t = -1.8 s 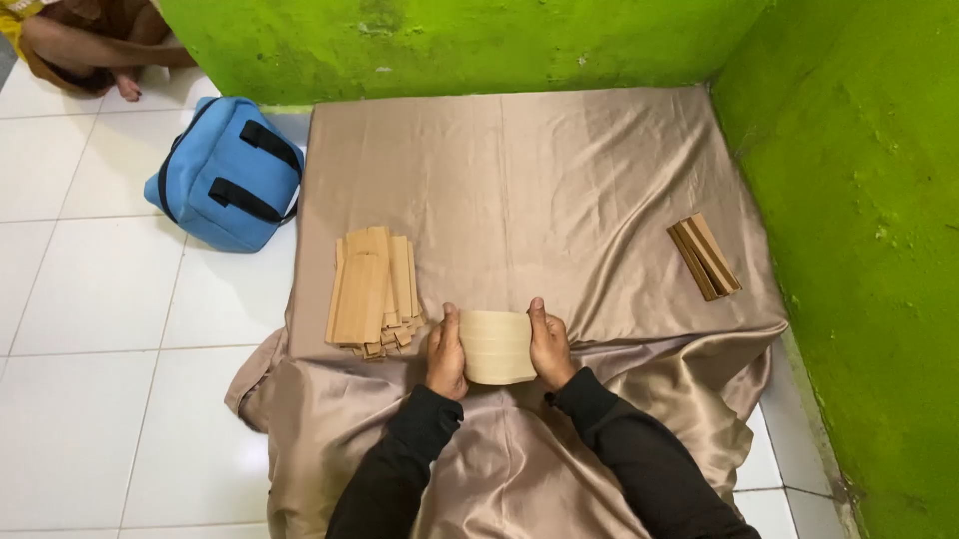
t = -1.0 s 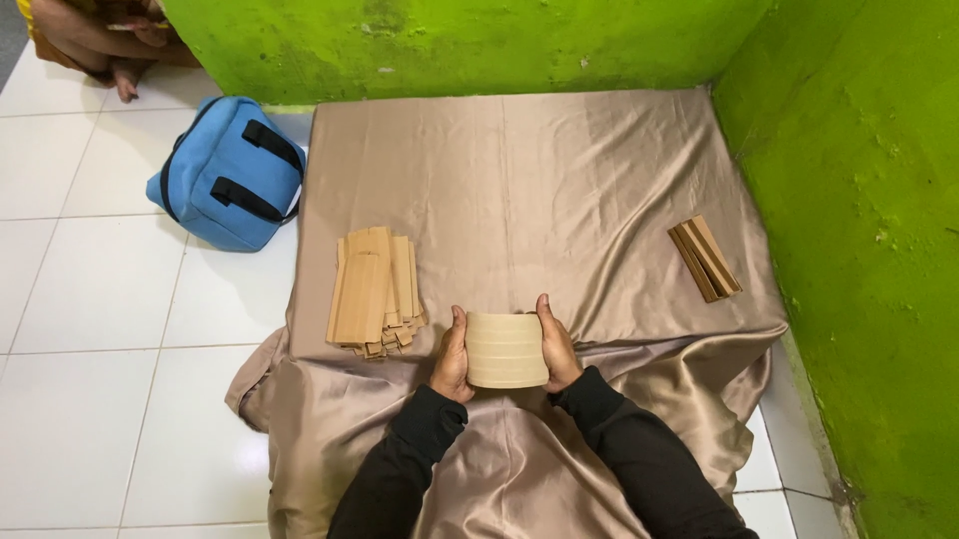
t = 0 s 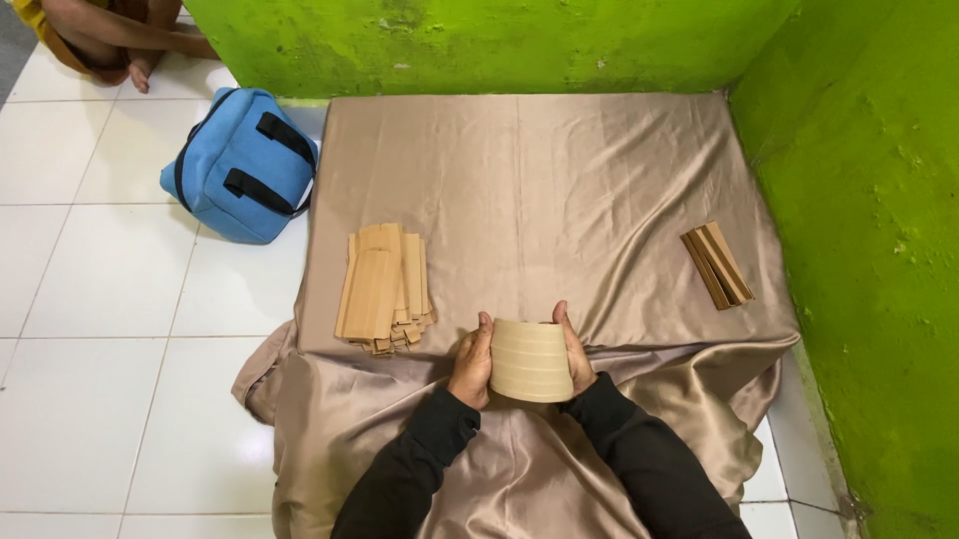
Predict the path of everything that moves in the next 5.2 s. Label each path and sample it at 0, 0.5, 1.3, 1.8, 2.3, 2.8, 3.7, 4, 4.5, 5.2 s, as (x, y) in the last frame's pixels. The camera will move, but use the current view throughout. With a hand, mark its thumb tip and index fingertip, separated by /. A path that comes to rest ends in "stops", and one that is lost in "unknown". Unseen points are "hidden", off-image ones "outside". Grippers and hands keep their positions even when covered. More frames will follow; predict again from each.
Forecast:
tan cardboard box blank: (530, 361) (513, 356) (512, 346) (522, 313) (509, 303) (507, 305) (504, 302) (504, 302) (502, 304) (504, 336)
left hand: (483, 313)/(509, 337) (470, 300)/(513, 329) (467, 294)/(498, 305) (488, 339)/(507, 308) (475, 321)/(471, 314) (480, 321)/(482, 317) (486, 324)/(491, 319) (501, 335)/(498, 321) (504, 352)/(479, 320) (479, 325)/(495, 310)
right hand: (559, 307)/(540, 357) (549, 301)/(545, 336) (553, 291)/(543, 321) (538, 350)/(541, 308) (527, 320)/(524, 316) (540, 319)/(537, 317) (525, 318)/(529, 320) (515, 334)/(510, 323) (544, 335)/(544, 328) (529, 351)/(522, 328)

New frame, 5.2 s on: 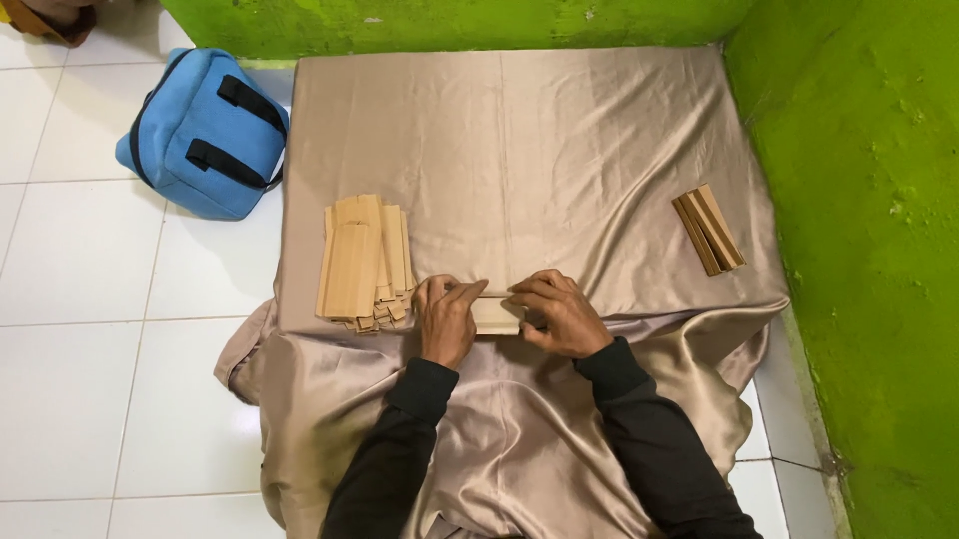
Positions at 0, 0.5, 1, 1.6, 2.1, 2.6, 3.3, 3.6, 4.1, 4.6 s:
tan cardboard box blank: (493, 311) (497, 291) (483, 292) (484, 286) (487, 283) (485, 284) (492, 302) (489, 294) stops
left hand: (467, 301)/(484, 285) (489, 305)/(476, 292) (471, 304)/(479, 301) (475, 301)/(480, 293) (489, 326)/(480, 296) (492, 335)/(473, 295) (465, 318)/(466, 313) (459, 308)/(459, 297) (487, 328)/(480, 297) (492, 340)/(455, 305)
right hand: (519, 326)/(511, 303) (526, 299)/(523, 292) (502, 297)/(498, 290) (500, 304)/(505, 306) (501, 312)/(497, 297) (509, 313)/(513, 297) (525, 315)/(529, 308) (521, 299)/(522, 290) (493, 319)/(490, 310) (519, 320)/(525, 314)

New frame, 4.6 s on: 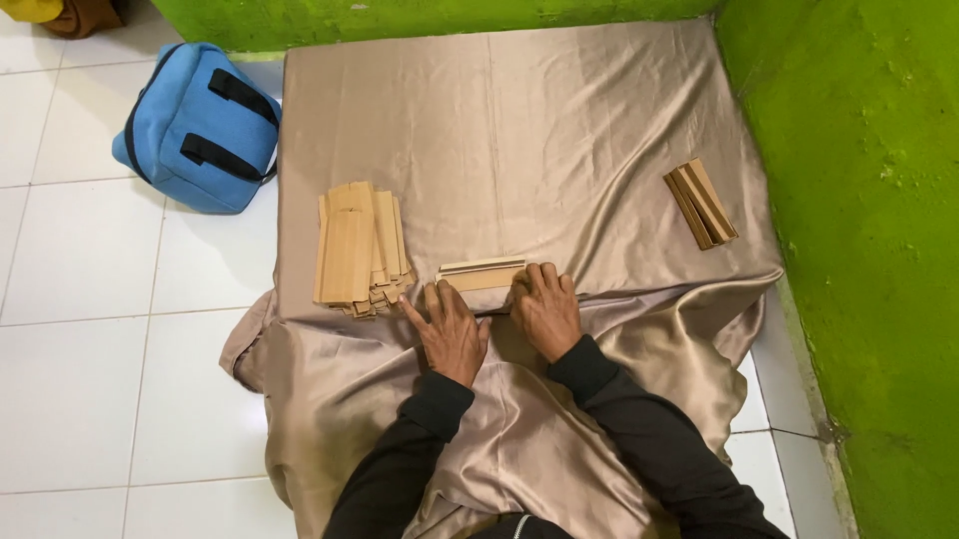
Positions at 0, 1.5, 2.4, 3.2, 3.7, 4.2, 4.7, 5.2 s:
left hand: (488, 323)/(450, 290) (483, 304)/(470, 287) (466, 297)/(462, 280) (468, 305)/(452, 278) (468, 294)/(471, 291) (468, 303)/(467, 295) (469, 289)/(465, 290) (468, 307)/(471, 301)
right hand: (514, 302)/(520, 296) (504, 303)/(504, 286) (497, 282)/(497, 275) (529, 277)/(560, 234) (505, 292)/(505, 285) (508, 297)/(510, 290) (519, 279)/(519, 274) (507, 289)/(515, 286)

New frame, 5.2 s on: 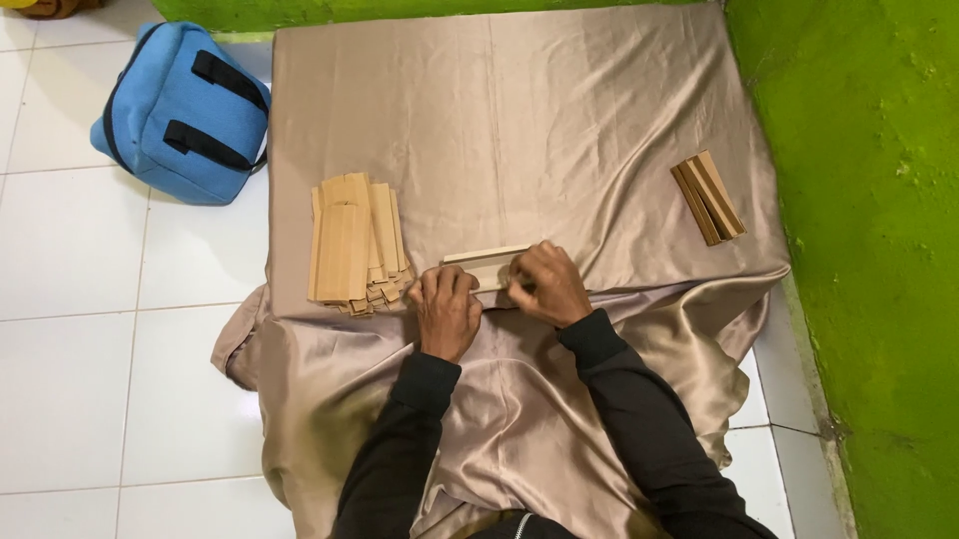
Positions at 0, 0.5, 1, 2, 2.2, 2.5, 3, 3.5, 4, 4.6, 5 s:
tan cardboard box blank: (489, 268) (492, 285) (491, 286) (497, 286) (494, 289) (492, 288) (494, 286) (504, 279) (493, 259) stops
left hand: (470, 298)/(473, 292) (472, 296)/(465, 283) (475, 293)/(478, 280) (467, 281)/(469, 266) (467, 283)/(476, 282) (468, 288)/(475, 280) (469, 276)/(471, 271) (469, 283)/(471, 271) (482, 276)/(458, 257) (482, 286)/(478, 263) (484, 286)/(480, 266)
right hand: (510, 280)/(518, 277) (515, 285)/(516, 265) (511, 278)/(511, 279) (519, 267)/(518, 262) (515, 275)/(514, 271) (513, 283)/(504, 274) (517, 271)/(519, 268) (536, 244)/(542, 240) (526, 251)/(528, 247) (512, 275)/(515, 251) (494, 278)/(498, 269)

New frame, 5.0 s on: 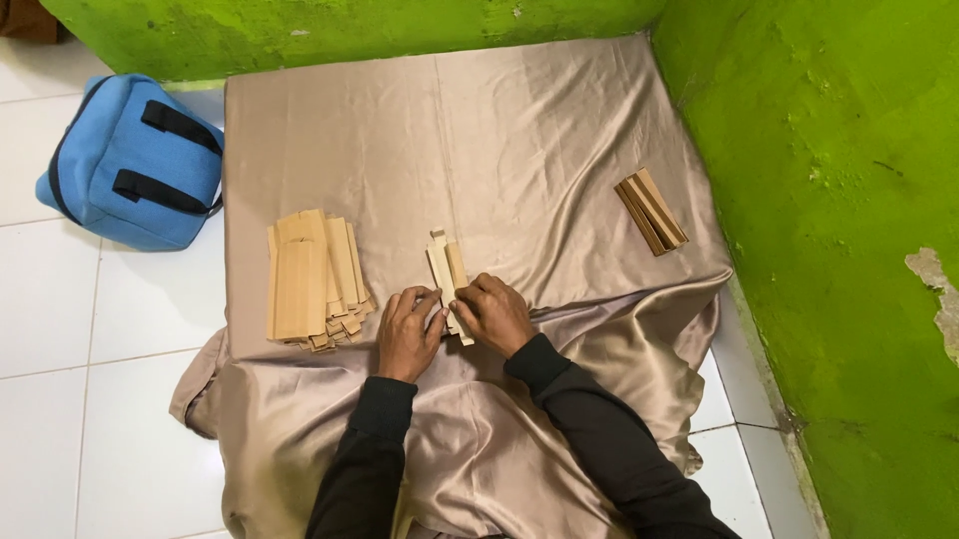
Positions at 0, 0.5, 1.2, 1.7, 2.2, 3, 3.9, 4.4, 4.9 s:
left hand: (444, 312)/(439, 292) (452, 315)/(442, 294) (457, 290)/(453, 264) (456, 291)/(447, 260) (467, 304)/(447, 258) (450, 342)/(442, 317) (445, 324)/(430, 256) (459, 346)/(443, 262) (456, 346)/(442, 265)
right hand: (454, 303)/(458, 295) (463, 297)/(457, 291) (469, 302)/(460, 292) (459, 310)/(464, 304) (479, 320)/(478, 307) (475, 329)/(472, 317) (449, 292)/(461, 278) (451, 299)/(447, 248) (449, 301)/(440, 260)

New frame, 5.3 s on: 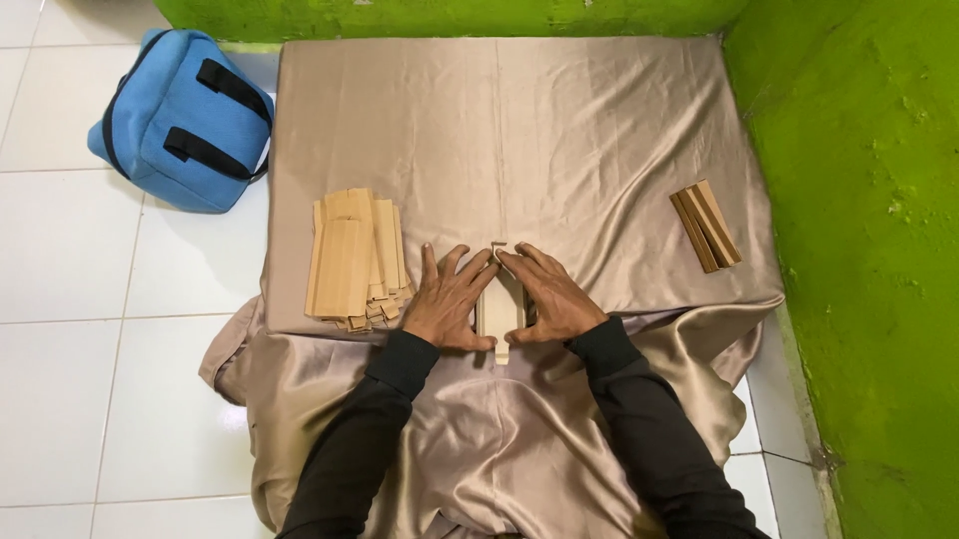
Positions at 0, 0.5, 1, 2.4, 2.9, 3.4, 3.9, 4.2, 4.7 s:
tan cardboard box blank: (501, 301) (502, 293) (505, 290) (485, 270) (487, 271) (493, 280) (490, 294) stops
left hand: (491, 346)/(493, 271) (495, 334)/(494, 258) (499, 332)/(497, 258) (487, 318)/(482, 276) (494, 311)/(481, 276) (474, 322)/(485, 278) (486, 315)/(486, 278) (488, 325)/(484, 261) (488, 328)/(490, 273)
right hand: (507, 343)/(496, 256) (501, 333)/(496, 243) (514, 328)/(498, 247) (495, 322)/(498, 313) (499, 305)/(502, 281) (498, 283)/(515, 229) (502, 277)/(510, 251) (503, 271)/(503, 266) (516, 288)/(496, 278)

